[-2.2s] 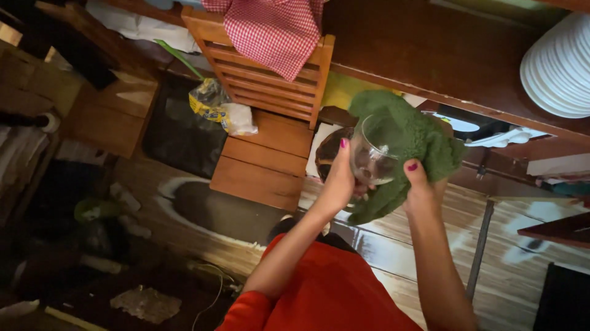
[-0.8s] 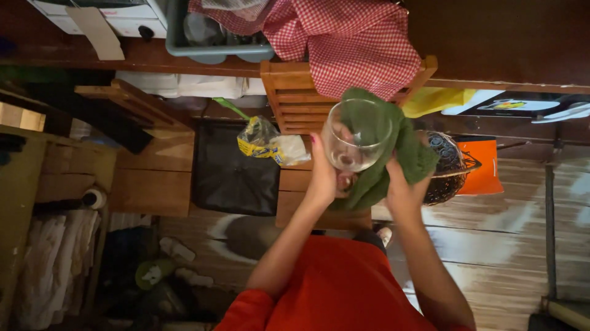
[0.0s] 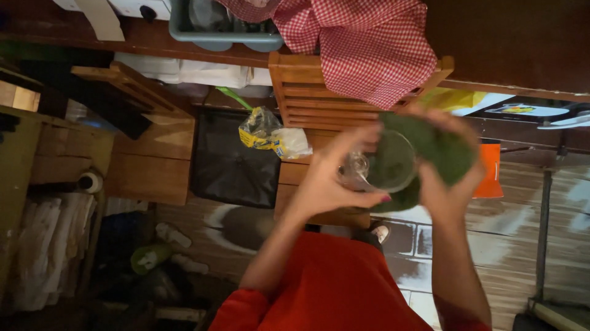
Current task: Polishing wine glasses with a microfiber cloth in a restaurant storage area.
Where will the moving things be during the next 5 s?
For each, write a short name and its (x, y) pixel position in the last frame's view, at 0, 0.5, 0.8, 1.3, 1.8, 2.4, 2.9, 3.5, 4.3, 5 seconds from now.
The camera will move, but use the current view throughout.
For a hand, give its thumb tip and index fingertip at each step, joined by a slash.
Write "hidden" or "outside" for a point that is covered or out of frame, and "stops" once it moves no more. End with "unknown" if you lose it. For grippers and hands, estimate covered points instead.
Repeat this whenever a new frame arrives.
clear wine glass: (376, 164) (343, 137) (355, 144) (352, 126) (342, 140) (327, 155) (333, 155) (331, 155) (332, 155) (375, 152)
green microfiber cloth: (424, 158) (381, 158) (393, 149) (366, 144) (379, 150) (375, 143) (372, 155) (364, 152) (355, 153) (393, 151)
left hand: (383, 195)/(377, 128) (368, 162)/(324, 112) (373, 172)/(337, 116) (372, 152)/(327, 107) (360, 166)/(324, 111) (358, 183)/(360, 131) (350, 181)/(351, 128) (361, 177)/(348, 122) (359, 174)/(346, 128) (392, 177)/(396, 122)
right hand: (410, 156)/(433, 118) (374, 172)/(395, 146) (399, 143)/(410, 131) (350, 150)/(376, 123) (368, 158)/(386, 126) (363, 177)/(357, 158) (365, 160)/(384, 116) (360, 165)/(378, 136) (347, 153)/(354, 136) (405, 169)/(382, 157)

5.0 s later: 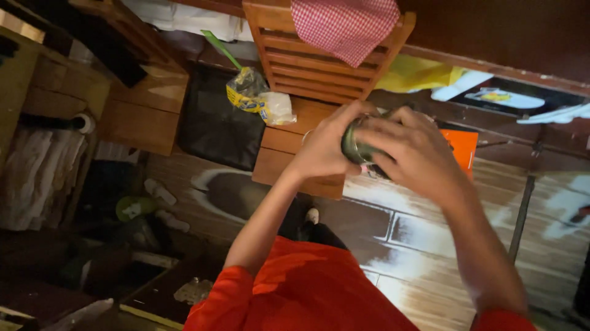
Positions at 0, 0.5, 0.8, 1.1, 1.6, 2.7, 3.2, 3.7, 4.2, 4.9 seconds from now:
clear wine glass: (348, 141) (381, 130) (384, 116) (379, 92) (365, 31) outside outside outside outside outside
green microfiber cloth: (366, 143) (423, 140) (423, 115) (419, 88) (398, 19) outside outside outside outside (450, 30)
left hand: (361, 168)/(374, 113) (409, 151)/(409, 91) (414, 137)/(404, 72) (411, 126)/(398, 47) (393, 80)/outside (540, 6)/outside outside outside outside outside
right hand: (376, 163)/(354, 146) (410, 118)/(415, 101) (423, 118)/(431, 85) (418, 94)/(433, 49) (394, 38)/outside outside outside outside (326, 41)/outside (442, 28)/outside

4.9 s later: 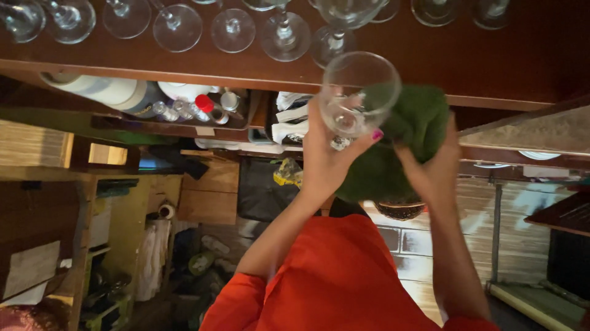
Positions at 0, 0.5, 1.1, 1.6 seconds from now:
clear wine glass: (358, 97) (424, 77) (439, 58) (428, 44)
green microfiber cloth: (401, 143) (420, 146) (408, 152) (408, 139)
left hand: (375, 137)/(337, 88) (425, 117)/(398, 60) (437, 99)/(415, 42) (405, 97)/(395, 77)
right hand: (396, 142)/(431, 104) (410, 145)/(416, 109) (415, 106)/(415, 89) (398, 117)/(407, 90)

